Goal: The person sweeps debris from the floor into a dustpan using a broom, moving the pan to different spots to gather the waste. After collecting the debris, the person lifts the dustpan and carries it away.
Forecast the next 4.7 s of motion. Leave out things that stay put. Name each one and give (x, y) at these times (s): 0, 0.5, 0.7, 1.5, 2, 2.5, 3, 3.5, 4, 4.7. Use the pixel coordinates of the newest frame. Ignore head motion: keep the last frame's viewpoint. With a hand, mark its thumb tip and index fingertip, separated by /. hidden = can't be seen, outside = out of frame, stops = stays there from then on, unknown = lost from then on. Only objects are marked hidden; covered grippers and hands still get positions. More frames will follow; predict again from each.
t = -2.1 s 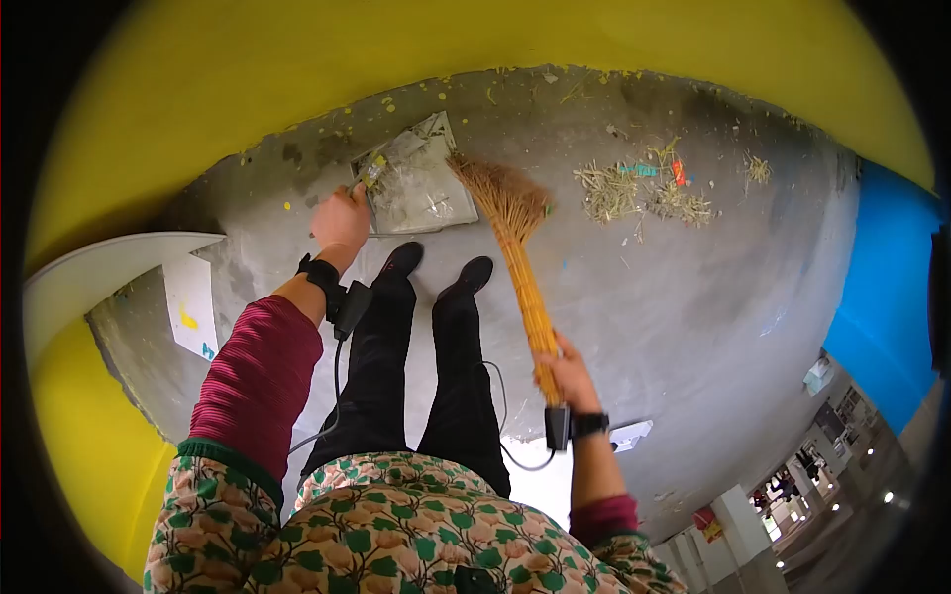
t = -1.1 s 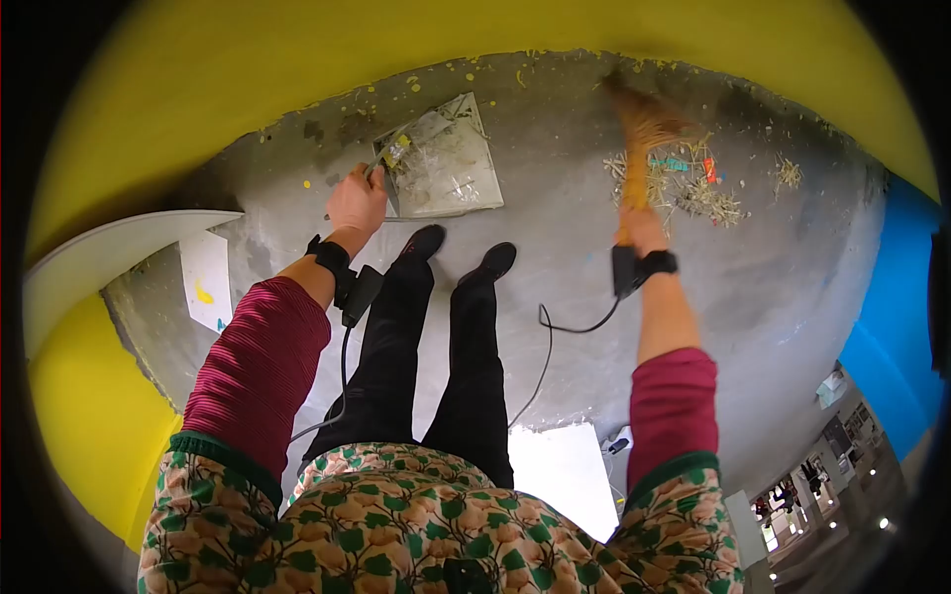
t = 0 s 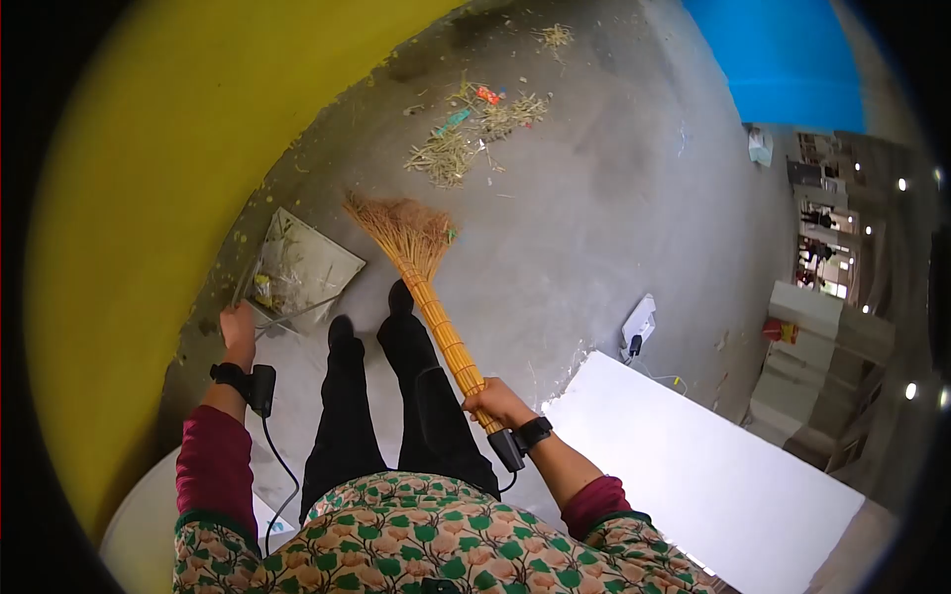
straw hand broom: (423, 297) (504, 226) (573, 223) (495, 226) (468, 241) (484, 279) (407, 276) (379, 295) (512, 238) (491, 225)
long-handled metal dustpan: (302, 267) (347, 209) (361, 202) (354, 201) (337, 202) (336, 209) (317, 215) (308, 216) (350, 190) (367, 178)
clear plastic wrapper: hidden hidden (463, 156) (446, 151) (441, 152) (441, 158) (441, 158) (441, 158) (441, 158) (448, 146)
left hand: (242, 296)/(245, 300) (286, 227)/(273, 239) (296, 213)/(283, 225) (296, 214)/(285, 226) (303, 211)/(295, 226) (291, 204)/(284, 219) (274, 223)/(266, 234) (278, 224)/(271, 234) (317, 179)/(304, 193) (306, 173)/(290, 177)
right hand: (463, 406)/(465, 397) (507, 290)/(514, 295) (548, 279)/(552, 283) (496, 305)/(503, 306) (466, 317)/(472, 320) (485, 363)/(487, 365) (426, 352)/(429, 354) (401, 369)/(405, 370) (499, 337)/(502, 336) (479, 288)/(480, 290)

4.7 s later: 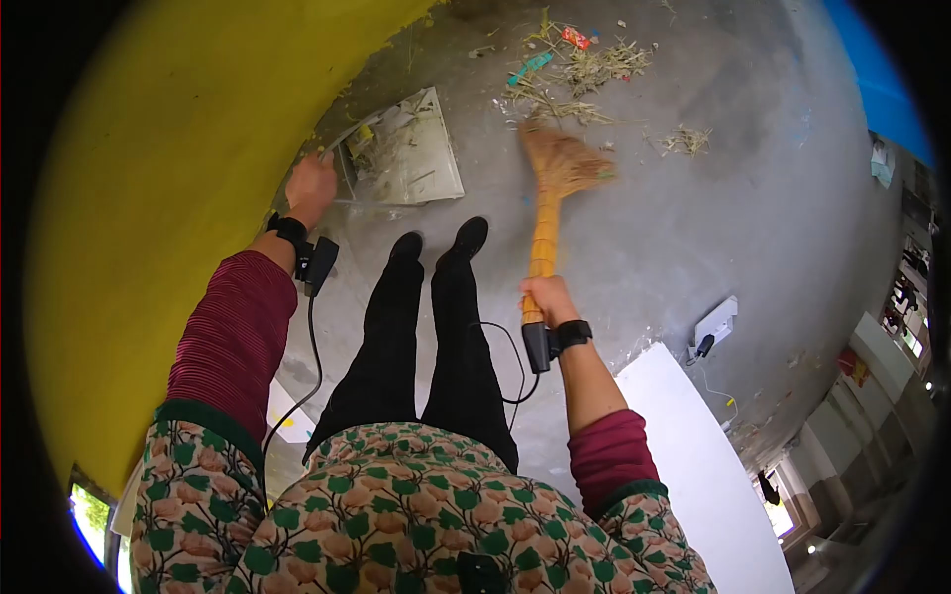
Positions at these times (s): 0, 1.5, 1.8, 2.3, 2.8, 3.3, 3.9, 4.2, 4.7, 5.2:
straw hand broom: (548, 215) (512, 228) (581, 196) (443, 223) (439, 213) (455, 213) (432, 213) (520, 218) (457, 233) (431, 230)
long-handled metal dustpan: (404, 151) (394, 151) (393, 152) (387, 156) (383, 154) (386, 151) (381, 159) (367, 177) (360, 179) (346, 181)
clear plastic wrapper: (513, 107) hidden (401, 141) (375, 143) (384, 144) (398, 131) (377, 148) (399, 152) (334, 167) (334, 167)
left hand: (329, 155)/(318, 155) (331, 155)/(324, 159) (330, 156)/(322, 158) (331, 155)/(323, 159) (331, 153)/(323, 156) (330, 151)/(323, 153) (334, 154)/(325, 160) (308, 180)/(301, 182) stops
right hand: (519, 289)/(522, 289) (537, 353)/(541, 343) (549, 333)/(550, 321) (462, 336)/(467, 326) (451, 307)/(457, 305) (459, 301)/(464, 302) (446, 301)/(450, 299) (511, 317)/(516, 314) (473, 341)/(479, 331) (448, 341)/(455, 328)

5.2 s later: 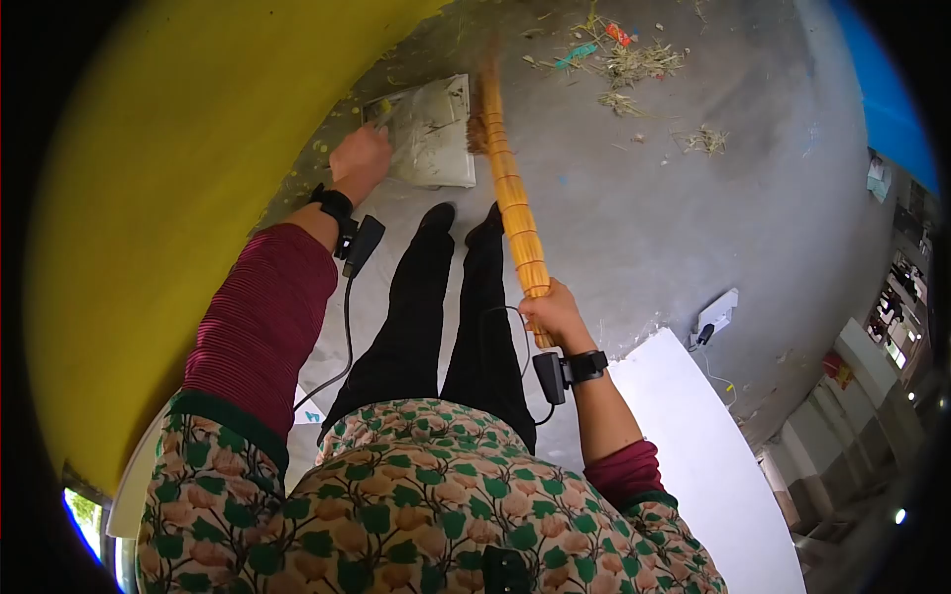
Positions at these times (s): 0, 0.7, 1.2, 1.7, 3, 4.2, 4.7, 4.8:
straw hand broom: (510, 193) (560, 197) (549, 161) (514, 166) (546, 171) (562, 192) (506, 199) (554, 190)
right hand: (522, 304)/(526, 292) (535, 290)/(540, 287) (549, 261)/(558, 254) (530, 285)/(531, 272) (570, 294)/(574, 264) (596, 323)/(603, 288) (541, 316)/(549, 274) (581, 315)/(588, 281)

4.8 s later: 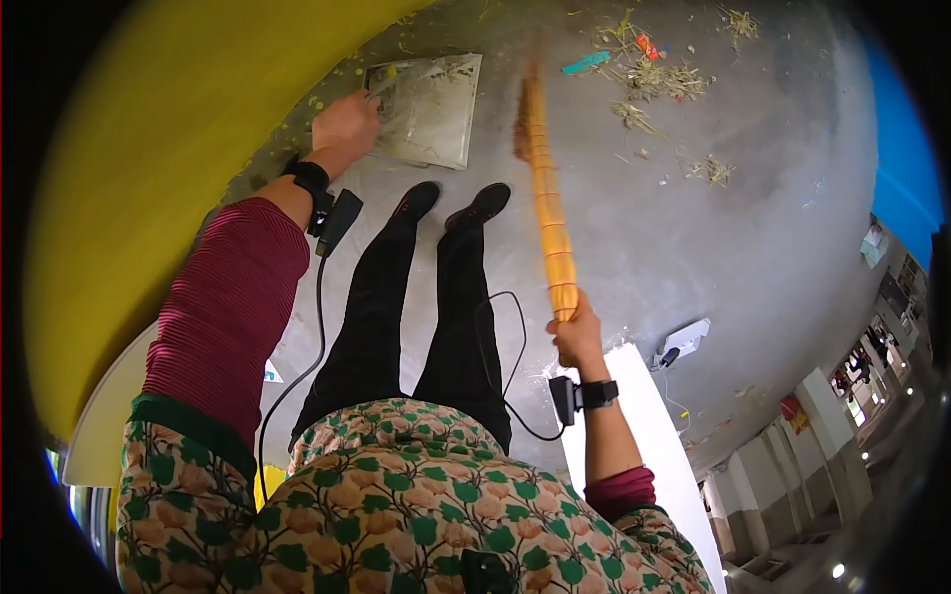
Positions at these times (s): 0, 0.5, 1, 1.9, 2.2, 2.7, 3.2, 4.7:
straw hand broom: (547, 193) (498, 182) (517, 168) (579, 166) (496, 176) (470, 177) (463, 169) (594, 123)
teal wrapper: (585, 62) (585, 62) (478, 109) (424, 157) stops
left hand: (377, 102)/(365, 100) (372, 103)/(360, 101) (384, 105)/(357, 123) (376, 98)/(356, 108) (377, 99)/(358, 108) (378, 97)/(359, 108) (377, 100)/(358, 114) (358, 118)/(346, 129)
right hand: (550, 326)/(564, 293) (517, 296)/(533, 252) (535, 280)/(549, 240) (559, 262)/(572, 231) (510, 290)/(516, 249) (479, 280)/(484, 243) (465, 252)/(472, 224) (582, 219)/(597, 193)

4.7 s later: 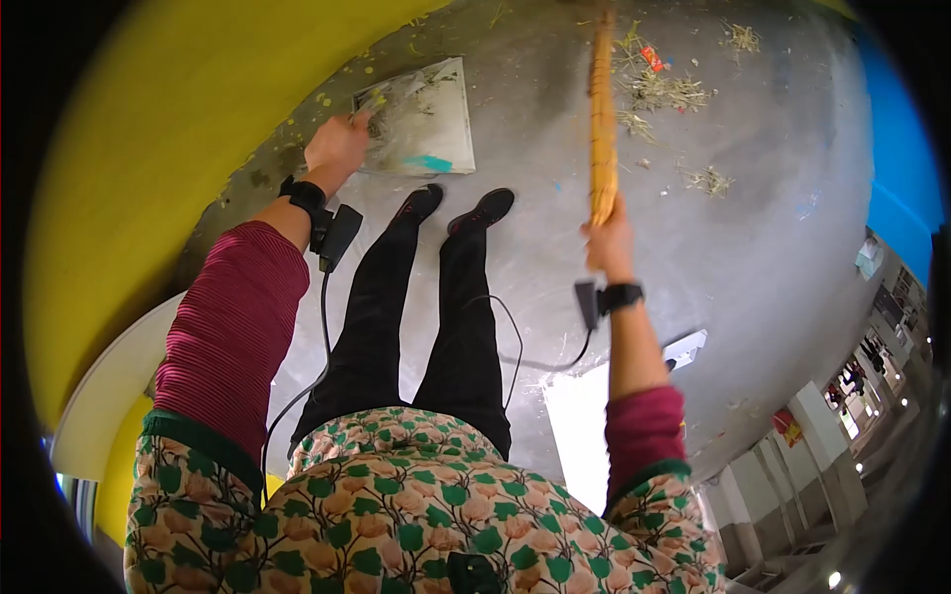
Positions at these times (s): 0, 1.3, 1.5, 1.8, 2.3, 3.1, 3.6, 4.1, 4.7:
straw hand broom: (602, 131) (564, 162) (493, 193) (571, 154) (531, 99) (448, 159) (494, 85) (510, 120) (491, 146)
long-handled metal dustpan: (418, 120) (409, 125) (409, 122) (408, 125) (404, 123) (390, 132) (355, 143) (343, 146) (358, 142)
left hand: (365, 114)/(351, 126) (362, 117)/(349, 130) (362, 117)/(351, 132) (361, 117)/(351, 131) (364, 118)/(354, 134) (367, 118)/(355, 135) (292, 156)/(293, 171) (297, 162)/(298, 178) (300, 159)/(301, 173)
right hand: (587, 227)/(602, 201) (560, 241)/(580, 220) (518, 301)/(528, 262) (562, 244)/(581, 216) (552, 196)/(562, 168) (454, 241)/(458, 214) (541, 139)/(546, 124) (539, 216)/(547, 186) (501, 231)/(513, 205)

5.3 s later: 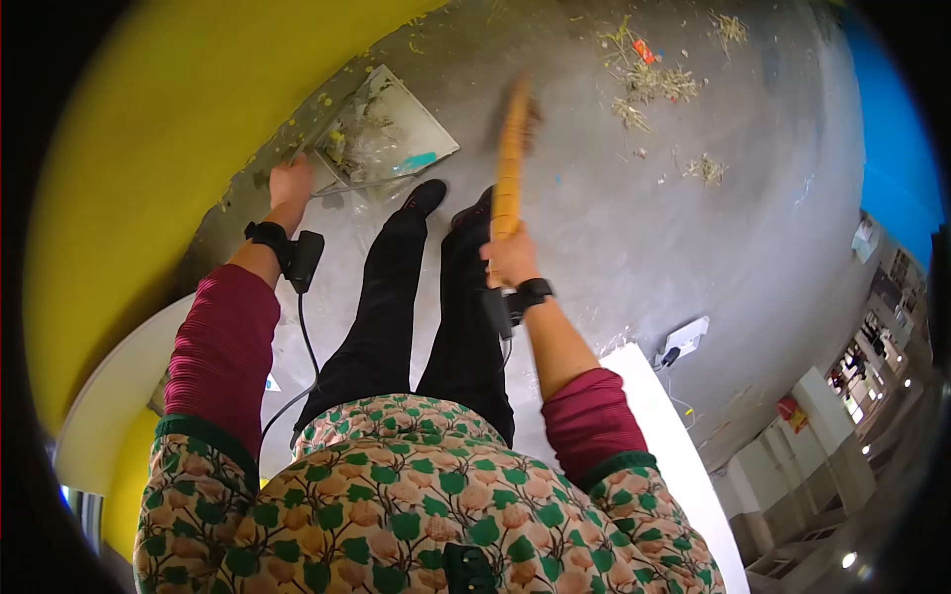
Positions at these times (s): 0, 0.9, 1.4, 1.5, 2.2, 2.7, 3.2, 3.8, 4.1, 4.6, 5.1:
straw hand broom: (510, 171) (642, 222) (641, 210) (613, 197) (544, 156) (560, 136) (562, 132) (553, 144) (627, 147) (621, 160) (604, 166)
long-handled metal dustpan: (383, 134) (528, 98) (541, 89) (544, 87) (542, 73) (533, 67) (531, 65) (536, 66) stops
teal wrapper: (418, 160) (493, 136) stops
clear plastic wrapper: (383, 148) (480, 121) (494, 98) stops
left hand: (302, 157)/(300, 166) (482, 65)/(451, 68) (487, 45)/(458, 45) (489, 45)/(460, 45) (507, 47)/(480, 55) stops
right hand: (488, 248)/(504, 232) (593, 262)/(600, 254) (606, 292)/(619, 271) (574, 271)/(586, 256) (520, 261)/(530, 236) (561, 233)/(567, 219) (558, 221)/(564, 203) (560, 255)/(561, 226) (619, 250)/(624, 222) (615, 274)/(623, 244) (592, 285)/(605, 252)

